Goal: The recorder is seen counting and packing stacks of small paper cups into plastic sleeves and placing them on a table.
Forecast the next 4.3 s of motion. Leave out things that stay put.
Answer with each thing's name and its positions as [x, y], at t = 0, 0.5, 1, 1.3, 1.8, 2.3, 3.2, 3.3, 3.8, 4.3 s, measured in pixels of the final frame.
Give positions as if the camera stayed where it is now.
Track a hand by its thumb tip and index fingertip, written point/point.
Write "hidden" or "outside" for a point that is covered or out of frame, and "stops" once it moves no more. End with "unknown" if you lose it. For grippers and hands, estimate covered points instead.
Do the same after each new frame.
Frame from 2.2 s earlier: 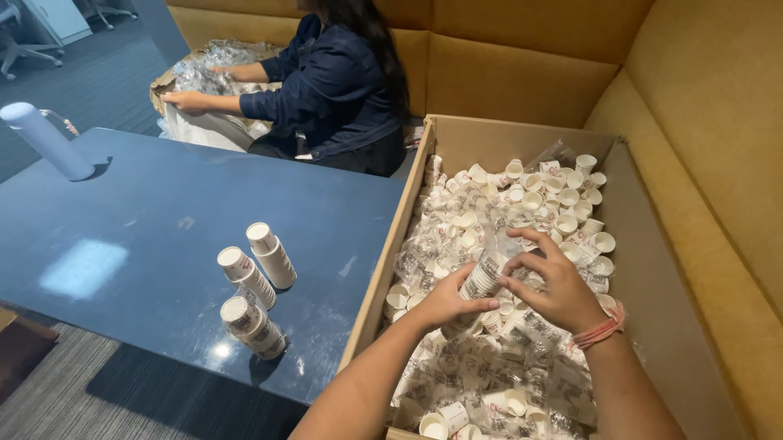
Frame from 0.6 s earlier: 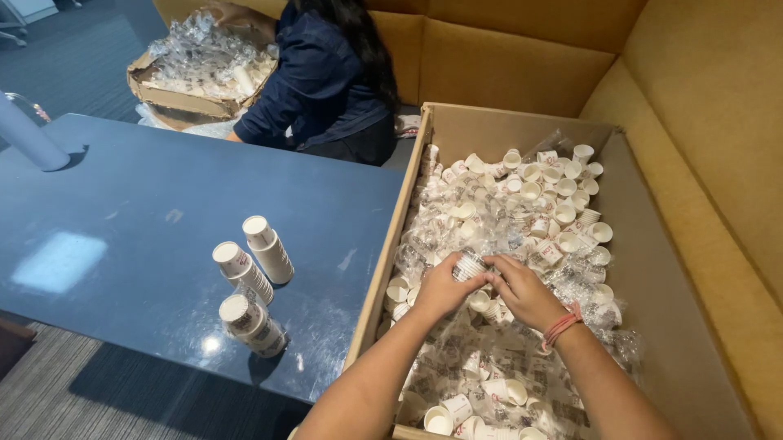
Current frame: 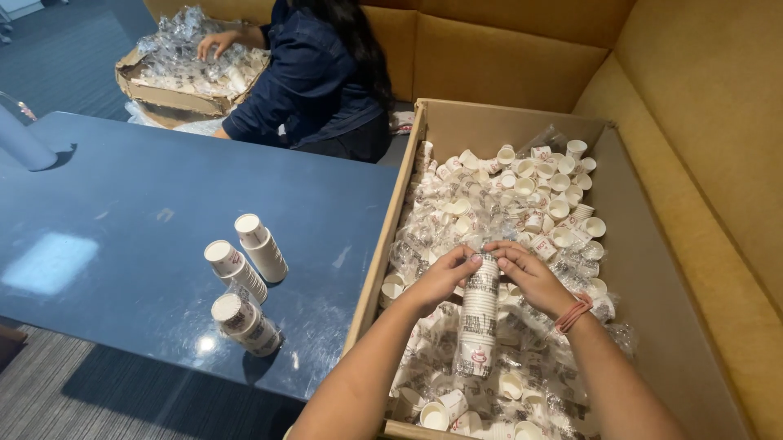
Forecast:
sleeved stack of paper cups: [478, 313] [510, 303] [479, 237] [480, 224] [405, 253] [129, 329] [158, 319] stops
sleeved stack of paper cups: [246, 325] [246, 325] [246, 325] [246, 325] [246, 325] [246, 325] [246, 325] [229, 326] [137, 381] [111, 320]
left hand: [478, 258]/[479, 266] [481, 258]/[487, 268] [454, 254]/[468, 267] [451, 257]/[445, 245] [412, 314]/[370, 246] [178, 344]/[107, 342] [264, 357]/[198, 358] [266, 349]/[212, 346] [182, 383]/[137, 395] [152, 342]/[118, 340]
right hand: [501, 261]/[488, 262] [501, 259]/[487, 260] [475, 274]/[475, 250] [479, 257]/[473, 260] [440, 284]/[423, 274] [433, 329]/[414, 296] [446, 342]/[432, 313] [444, 342]/[430, 312] [444, 345]/[431, 315] [452, 341]/[440, 314]

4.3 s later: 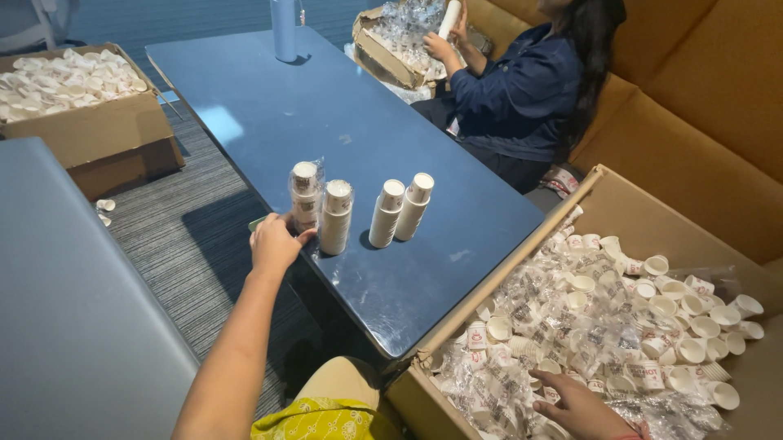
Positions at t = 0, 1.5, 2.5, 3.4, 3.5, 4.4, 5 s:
stack of white paper cups: [387, 214] [389, 267] [398, 283] stops
clear plastic sleeve: hidden hidden [487, 388] [569, 383] [554, 413] [448, 265] [425, 249]
left hand: [315, 231]/[294, 215] [402, 295]/[383, 265] [409, 313]/[389, 281] [391, 363]/[395, 342] [422, 379]/[432, 358] [389, 243]/[393, 246] [385, 261]/[388, 260]
right hand: [535, 405]/[533, 373] [535, 405]/[534, 371] [531, 428]/[495, 413] [614, 387]/[618, 370] [581, 409]/[581, 388] [446, 265]/[444, 274] [422, 288]/[421, 285]

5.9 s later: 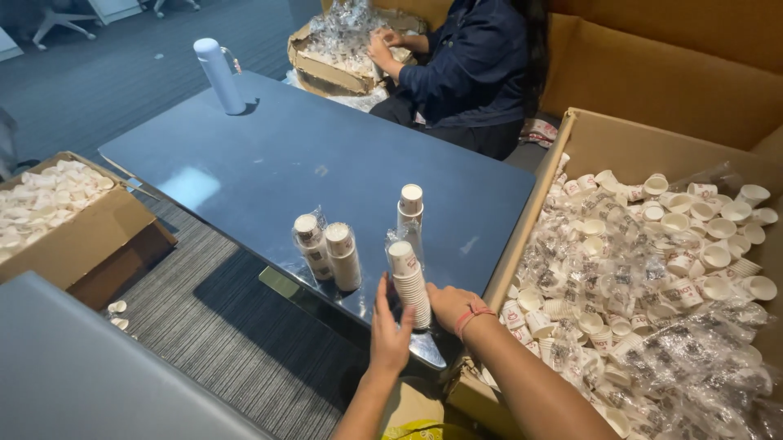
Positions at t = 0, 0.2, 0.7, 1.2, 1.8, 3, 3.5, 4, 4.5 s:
stack of white paper cups: [409, 285] [405, 284] [504, 241] [716, 228] [692, 249] [667, 279] [687, 276] [678, 280] [683, 219]
clear plastic sleeve: [407, 271] [406, 272] [512, 229] [729, 223] [700, 244] [674, 278] [692, 276] [681, 280] [688, 216]
left hand: [410, 306]/[385, 279] [424, 305]/[393, 278] [508, 258]/[508, 249] [725, 262]/[721, 260] [692, 280]/[658, 256] [665, 249]/[675, 247] [684, 279]/[679, 257] [663, 281]/[664, 237] [651, 233]/[661, 252]
right hand: [434, 301]/[433, 294] [428, 310]/[423, 302] [530, 309]/[531, 264] [741, 271]/[764, 262] [705, 284]/[708, 286] [642, 300]/[643, 278] [663, 288]/[671, 262] [658, 304]/[670, 262] [647, 273]/[638, 264]

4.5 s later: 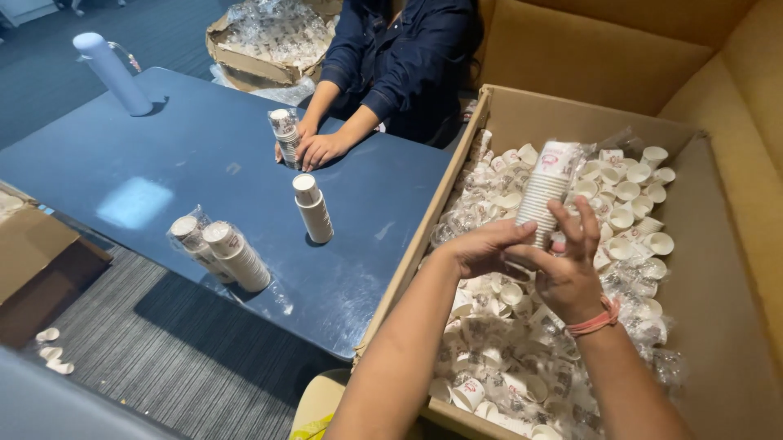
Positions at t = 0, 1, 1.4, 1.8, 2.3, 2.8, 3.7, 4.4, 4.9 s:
stack of white paper cups: [543, 199] [251, 268] stops
stack of white paper cups: [313, 208] [313, 208] [313, 208] [313, 208] [313, 208] [313, 208] [313, 208] [300, 215] [322, 223]
clear plastic sleeve: [544, 196] [251, 268] stops
left hand: [526, 214]/[544, 231] [280, 299]/[263, 320] [278, 297]/[193, 301] [262, 299]/[158, 274] [264, 306]/[161, 280] [273, 314]/[198, 265] [292, 349]/[274, 315] [318, 241]/[275, 227] [324, 247]/[297, 230]
right hand: [527, 253]/[511, 247] [486, 330]/[479, 294] [491, 342]/[485, 304] [499, 344]/[497, 307] [509, 334]/[507, 304] [525, 319]/[522, 293] [512, 329]/[512, 302] [511, 338]/[510, 306] [509, 335]/[500, 304]

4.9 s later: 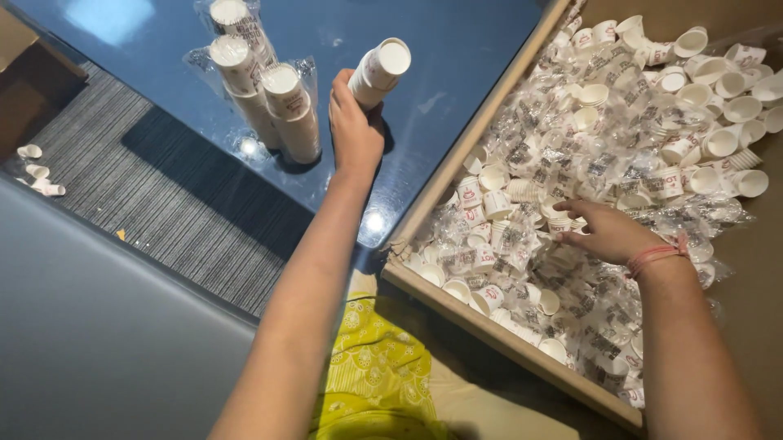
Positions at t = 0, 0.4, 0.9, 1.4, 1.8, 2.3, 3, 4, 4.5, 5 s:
stack of white paper cups: [378, 72] [406, 41] [714, 108] [601, 88] [607, 76] [602, 79] [630, 97] [632, 124] [622, 124] [604, 85]
clear plastic sleeve with black print: hidden hidden hidden hidden hidden [633, 172] [672, 142] [663, 165] [658, 163] [654, 145]
left hand: [378, 104]/[351, 74] [451, 89]/[415, 49] [654, 169]/[660, 114] [569, 135]/[568, 86] [575, 128]/[571, 77] [574, 135]/[566, 89] [606, 160]/[602, 110] [580, 164]/[593, 116] [573, 165]/[583, 118] [570, 141]/[573, 95]
right hand: [561, 238]/[558, 206] [592, 235]/[590, 204] [607, 247]/[605, 211] [551, 234]/[535, 196] [557, 217]/[542, 194] [704, 165]/[697, 160] [750, 154]/[751, 142] [745, 146]/[773, 127] [738, 157]/outside [743, 159]/outside

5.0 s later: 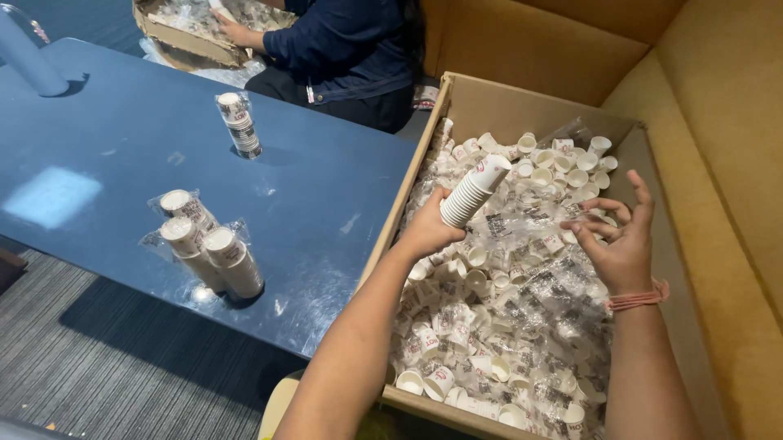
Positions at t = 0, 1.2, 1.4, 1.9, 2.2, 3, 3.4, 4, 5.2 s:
stack of white paper cups: [473, 191] [468, 188] [485, 195] [486, 180] [479, 177] [510, 207] [538, 241] [528, 242] [524, 202]
clear plastic sleeve with black print: [520, 227] [521, 230] [522, 234] [516, 219] [510, 237] [531, 247] [557, 268] [550, 266] [540, 159]
left hand: [463, 235]/[455, 202] [459, 232]/[447, 198] [477, 239]/[462, 203] [511, 226]/[488, 203] [496, 223]/[478, 199] [495, 248]/[483, 213] [513, 279]/[504, 241] [511, 281]/[498, 243] [513, 229]/[510, 217]
right hand: [579, 227]/[628, 176] [584, 218]/[573, 211] [578, 219]/[564, 210] [514, 244]/[510, 228] [527, 241]/[517, 223] [556, 217]/[554, 226] [583, 215]/[581, 219] [562, 222]/[569, 217] [515, 251]/[520, 238]

